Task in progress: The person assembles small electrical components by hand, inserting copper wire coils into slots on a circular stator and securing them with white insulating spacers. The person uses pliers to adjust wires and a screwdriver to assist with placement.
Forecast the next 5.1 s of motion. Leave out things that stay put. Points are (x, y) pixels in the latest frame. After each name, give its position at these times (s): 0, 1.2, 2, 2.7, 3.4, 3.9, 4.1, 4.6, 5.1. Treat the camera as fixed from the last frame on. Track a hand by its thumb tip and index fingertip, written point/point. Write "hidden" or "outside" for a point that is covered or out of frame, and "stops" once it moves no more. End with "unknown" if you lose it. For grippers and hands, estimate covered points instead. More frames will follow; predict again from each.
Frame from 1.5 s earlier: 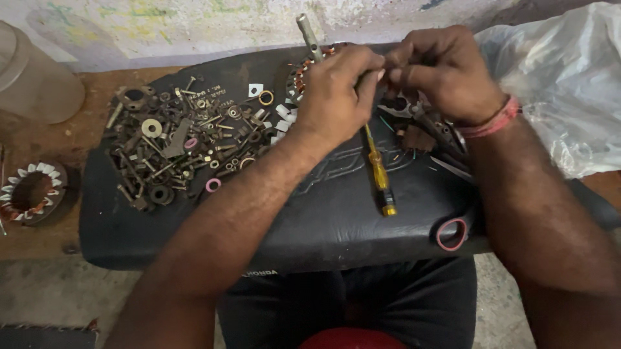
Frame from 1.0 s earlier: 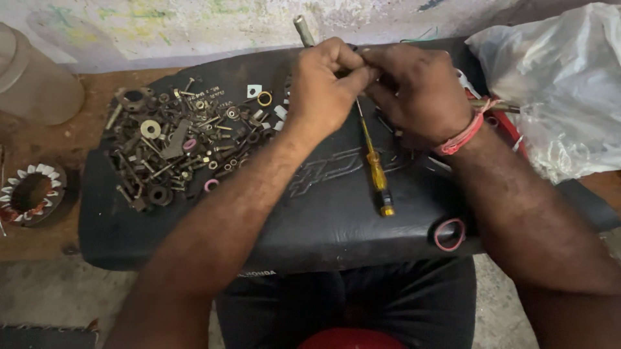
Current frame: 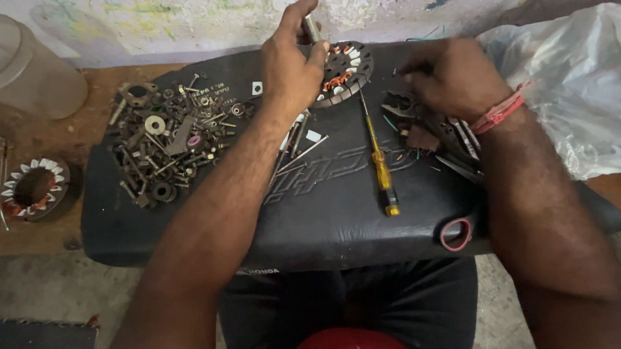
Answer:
right hand: (412, 78)/(406, 67) (394, 89)/(384, 80) (381, 80)/(389, 71) (394, 58)/(396, 64) (363, 119)/(363, 100) (401, 54)/(400, 55) (384, 67)/(388, 69) (374, 100)/(373, 84) (389, 78)/(380, 82)

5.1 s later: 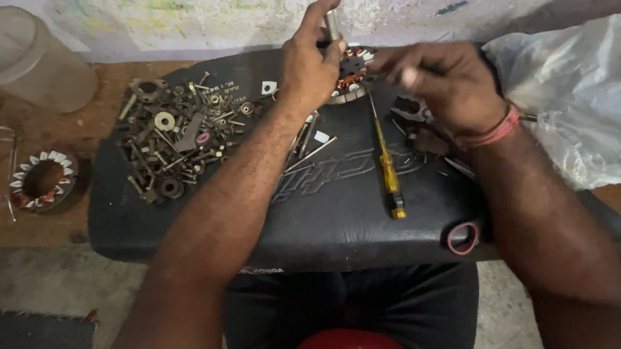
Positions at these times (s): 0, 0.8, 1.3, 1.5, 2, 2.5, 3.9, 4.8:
right hand: (403, 80)/(393, 83) (397, 76)/(401, 77) (378, 107)/(384, 97) (371, 121)/(375, 109) (413, 51)/(405, 66) (373, 119)/(376, 112) (392, 69)/(398, 70) (385, 79)/(394, 75)

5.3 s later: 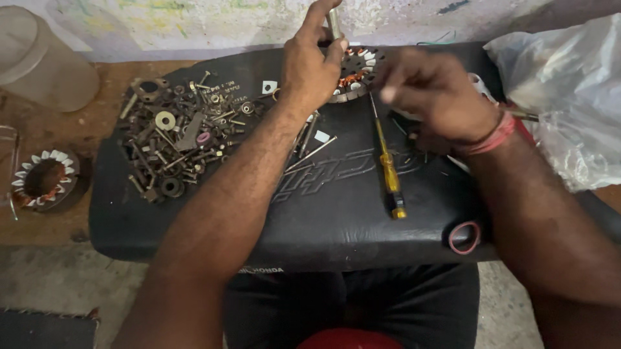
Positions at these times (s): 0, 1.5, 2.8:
right hand: (380, 97)/(384, 101) (373, 126)/(375, 113) (411, 64)/(405, 70)

